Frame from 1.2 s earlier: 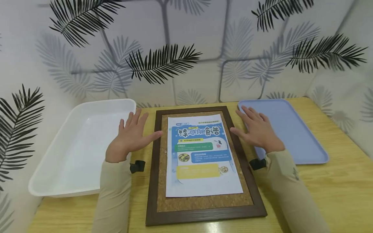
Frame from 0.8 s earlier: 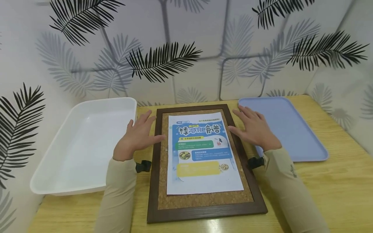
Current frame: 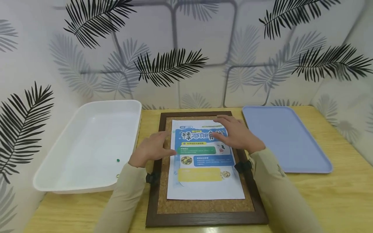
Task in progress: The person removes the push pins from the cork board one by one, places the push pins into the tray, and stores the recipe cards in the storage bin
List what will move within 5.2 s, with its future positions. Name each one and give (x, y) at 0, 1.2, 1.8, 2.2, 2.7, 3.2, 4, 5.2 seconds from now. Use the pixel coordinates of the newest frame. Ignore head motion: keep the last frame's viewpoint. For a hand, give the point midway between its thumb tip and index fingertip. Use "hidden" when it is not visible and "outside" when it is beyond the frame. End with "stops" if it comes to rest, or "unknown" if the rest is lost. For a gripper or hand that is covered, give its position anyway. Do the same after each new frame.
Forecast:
left hand: (176, 140) (176, 150) stops
right hand: (212, 126) (184, 134) (177, 131) stops

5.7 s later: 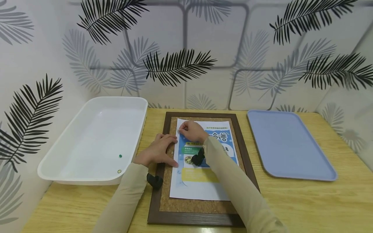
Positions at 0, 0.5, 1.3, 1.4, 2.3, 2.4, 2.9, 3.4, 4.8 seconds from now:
small metal push pin: hidden (180, 131) (182, 131) (182, 132) (200, 135) (204, 135) (215, 137) (231, 135) (261, 139)
right hand: (181, 130) (181, 130) (184, 130) (184, 130) (201, 134) (204, 134) (216, 136) (230, 134) (257, 137)

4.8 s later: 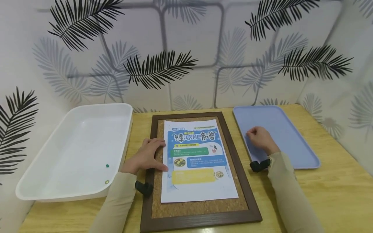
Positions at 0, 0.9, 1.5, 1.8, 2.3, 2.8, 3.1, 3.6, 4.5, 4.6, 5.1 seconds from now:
colorful printed recipe sheet: (194, 156) (194, 156) (194, 156) (194, 156) (194, 156) (194, 156) (194, 156) (194, 156) (194, 155) (195, 154) (195, 147)
left hand: (170, 153) (170, 153) (169, 152) (169, 153) (170, 152) (170, 153) (170, 152) (170, 153) (170, 152) (171, 152) (169, 142)
right hand: (244, 133) (243, 131) (235, 130) (230, 132) (224, 136) (221, 138) (221, 138) (220, 139) (217, 140) (218, 139) (219, 133)

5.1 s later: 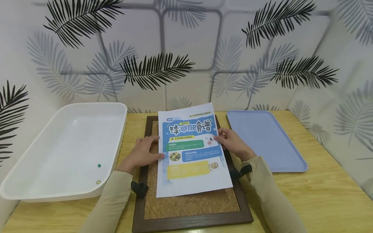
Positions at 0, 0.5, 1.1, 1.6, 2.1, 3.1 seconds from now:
colorful printed recipe sheet: (189, 149) (189, 145) (186, 146) (185, 144) (168, 138) (89, 133)
left hand: (164, 143) (163, 140) (162, 140) (159, 136) (142, 128) (64, 122)
right hand: (213, 135) (214, 133) (211, 134) (209, 133) (194, 126) (128, 124)

